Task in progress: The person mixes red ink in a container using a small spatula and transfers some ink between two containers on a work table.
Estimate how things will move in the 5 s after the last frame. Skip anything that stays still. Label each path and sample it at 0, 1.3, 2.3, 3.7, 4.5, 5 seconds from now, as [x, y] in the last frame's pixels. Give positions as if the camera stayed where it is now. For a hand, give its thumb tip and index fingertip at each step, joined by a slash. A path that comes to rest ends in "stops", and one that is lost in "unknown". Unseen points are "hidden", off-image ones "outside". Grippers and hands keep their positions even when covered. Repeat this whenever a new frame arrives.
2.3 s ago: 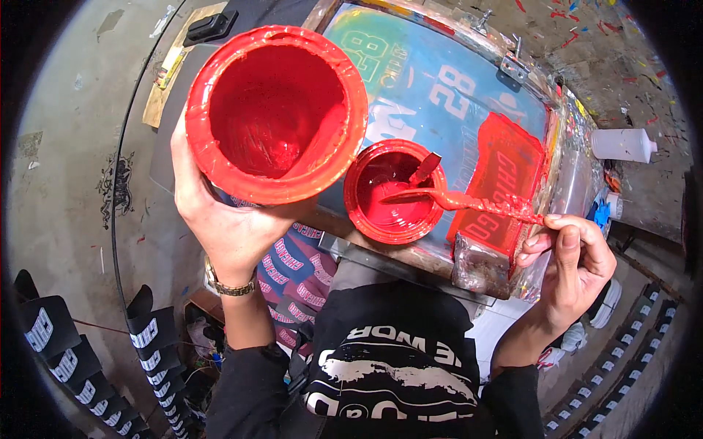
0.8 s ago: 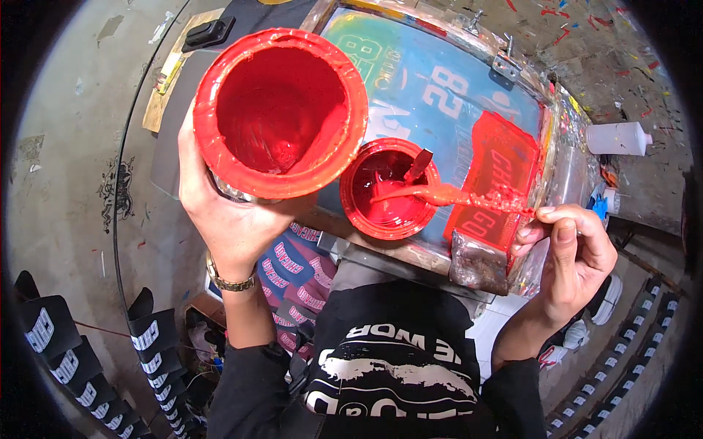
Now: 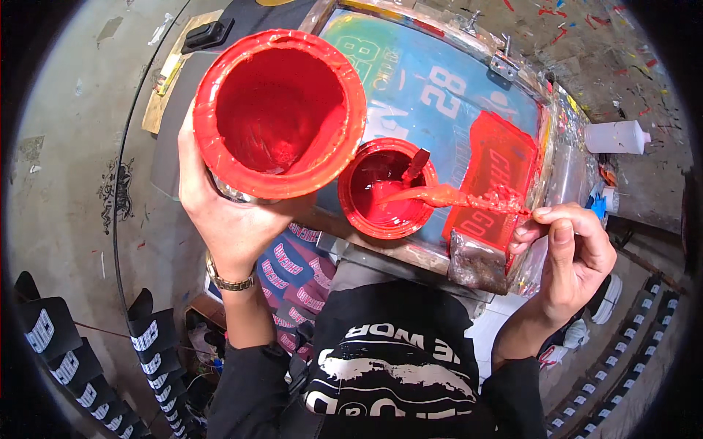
large red ink can: [279, 116] [281, 117] [285, 117] [326, 141] [326, 161] [345, 152]
red ink-coated spoon: [461, 199] [466, 196] [471, 200] [498, 190] [385, 195] [375, 181]
left hand: [315, 169]/[222, 86] [317, 170]/[223, 84] [321, 171]/[225, 82] [335, 169]/[274, 75] [350, 194]/[261, 105] [362, 185]/[296, 84]
right hand: [558, 217]/[541, 207] [566, 222]/[547, 214] [563, 221]/[546, 212] [621, 240]/[594, 217] [407, 234]/[404, 209] [406, 206]/[407, 170]

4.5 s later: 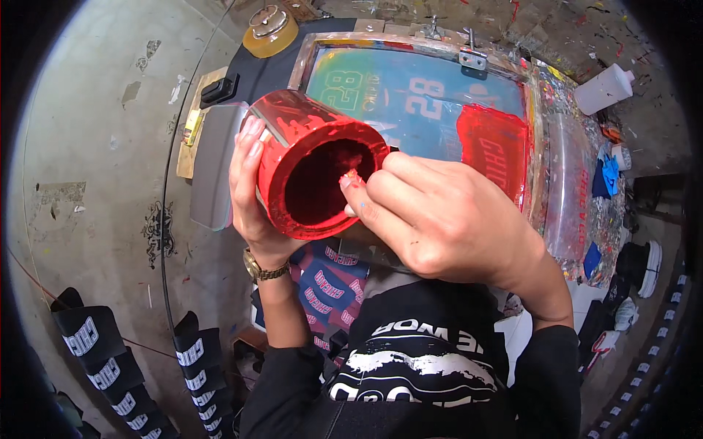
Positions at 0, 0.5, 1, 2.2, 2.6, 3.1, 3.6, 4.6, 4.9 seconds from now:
large red ink can: [313, 168] [324, 159] [319, 158] [321, 147] [307, 153] [292, 150] [293, 154] stops
red ink-coated spoon: [351, 180] [342, 171] [332, 163] [375, 150] [392, 160] [432, 172] stops
left hand: [343, 193]/[258, 136] [350, 184]/[276, 120] [352, 197]/[275, 121] [343, 173]/[281, 121] [330, 176]/[259, 126] [319, 174]/[238, 126] [316, 175]/[240, 129] stops
right hand: [379, 208]/[366, 187] [369, 185]/[361, 158] [352, 180]/[346, 163] [419, 128]/[396, 161] [473, 143]/[448, 162] [520, 165]/[494, 165] [526, 168]/[502, 163] [527, 159]/[503, 155] [527, 158]/[503, 154]

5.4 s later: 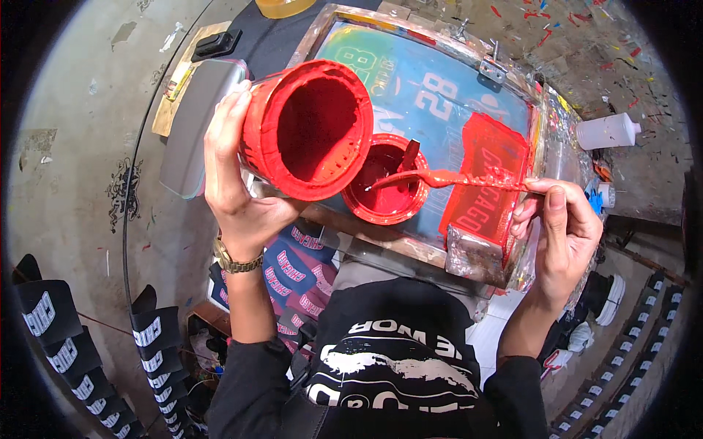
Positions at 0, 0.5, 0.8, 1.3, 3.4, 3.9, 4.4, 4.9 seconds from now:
large red ink can: [307, 130] [309, 131] [307, 132] [309, 130] [310, 131] [314, 129] [321, 129] [323, 146]
red ink-coated spoon: [454, 179] [454, 180] [453, 175] [457, 177] hidden [465, 178] [487, 147] [347, 131]

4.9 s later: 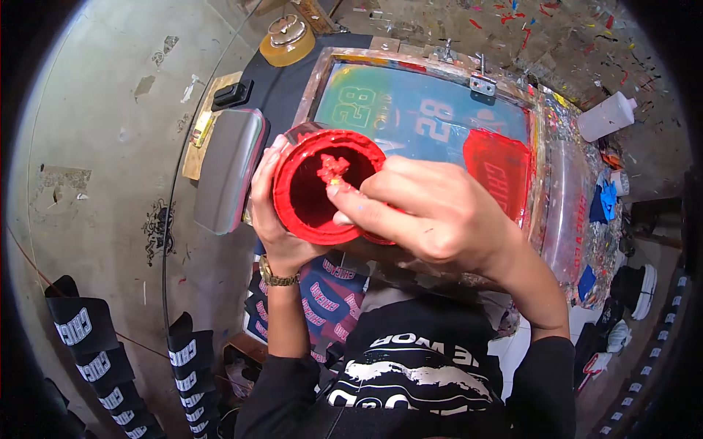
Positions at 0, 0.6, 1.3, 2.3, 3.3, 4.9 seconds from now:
red ink-coated spoon: [333, 170] [335, 198] [349, 182] [362, 178] [375, 194] [364, 191]
left hand: [353, 210]/[273, 148] [356, 224]/[271, 153] [364, 216]/[278, 151] [365, 218]/[278, 155] [363, 213]/[281, 161] [359, 205]/[290, 155]
right hand: [371, 223]/[351, 193] [369, 239]/[348, 207] [379, 231]/[356, 198] [395, 232]/[373, 202] [406, 241]/[387, 210] [380, 183]/[388, 200]

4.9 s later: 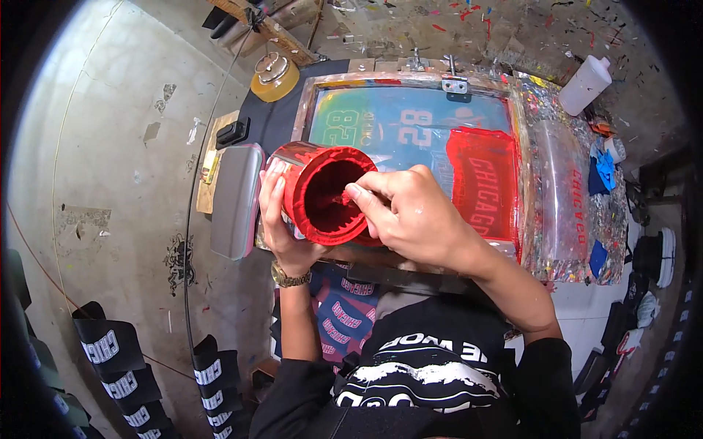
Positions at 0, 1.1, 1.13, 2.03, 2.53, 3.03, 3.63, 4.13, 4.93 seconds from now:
large red ink can: [324, 191] [308, 182] [309, 182] [301, 186] [303, 185] [302, 185] [301, 183] [287, 186] [285, 183]
red ink-coated spoon: [343, 199] [392, 178] [393, 179] [408, 189] [406, 188] [406, 187] [406, 185] [408, 188] [411, 188]
left hand: [349, 214]/[280, 177] [336, 209]/[264, 170] [335, 209]/[263, 171] [327, 209]/[259, 174] [328, 209]/[260, 175] [328, 209]/[259, 175] [327, 207]/[260, 172] [292, 193]/[262, 163] [314, 202]/[245, 172]
right hand: [354, 189]/[367, 204] [455, 154]/[443, 169] [460, 156]/[446, 170] [478, 165]/[461, 169] [475, 164]/[459, 167] unknown

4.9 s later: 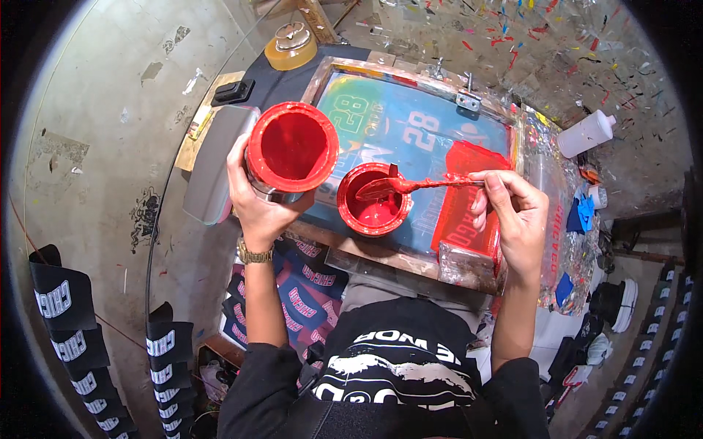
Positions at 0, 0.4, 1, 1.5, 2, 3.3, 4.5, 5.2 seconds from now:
large red ink can: [290, 151] [307, 155] [320, 161] [316, 179] [318, 180] [320, 189] [337, 183] [336, 181]
red ink-coated spoon: [423, 185] [424, 185] [387, 152] [337, 162] [341, 178] [342, 207] [361, 199] [368, 194]
left hand: [314, 177]/[251, 129] [323, 189]/[268, 127] [336, 194]/[284, 128] [344, 210]/[278, 144] [339, 206]/[272, 149] [309, 183]/[270, 148] [353, 207]/[281, 157] [349, 195]/[281, 147]

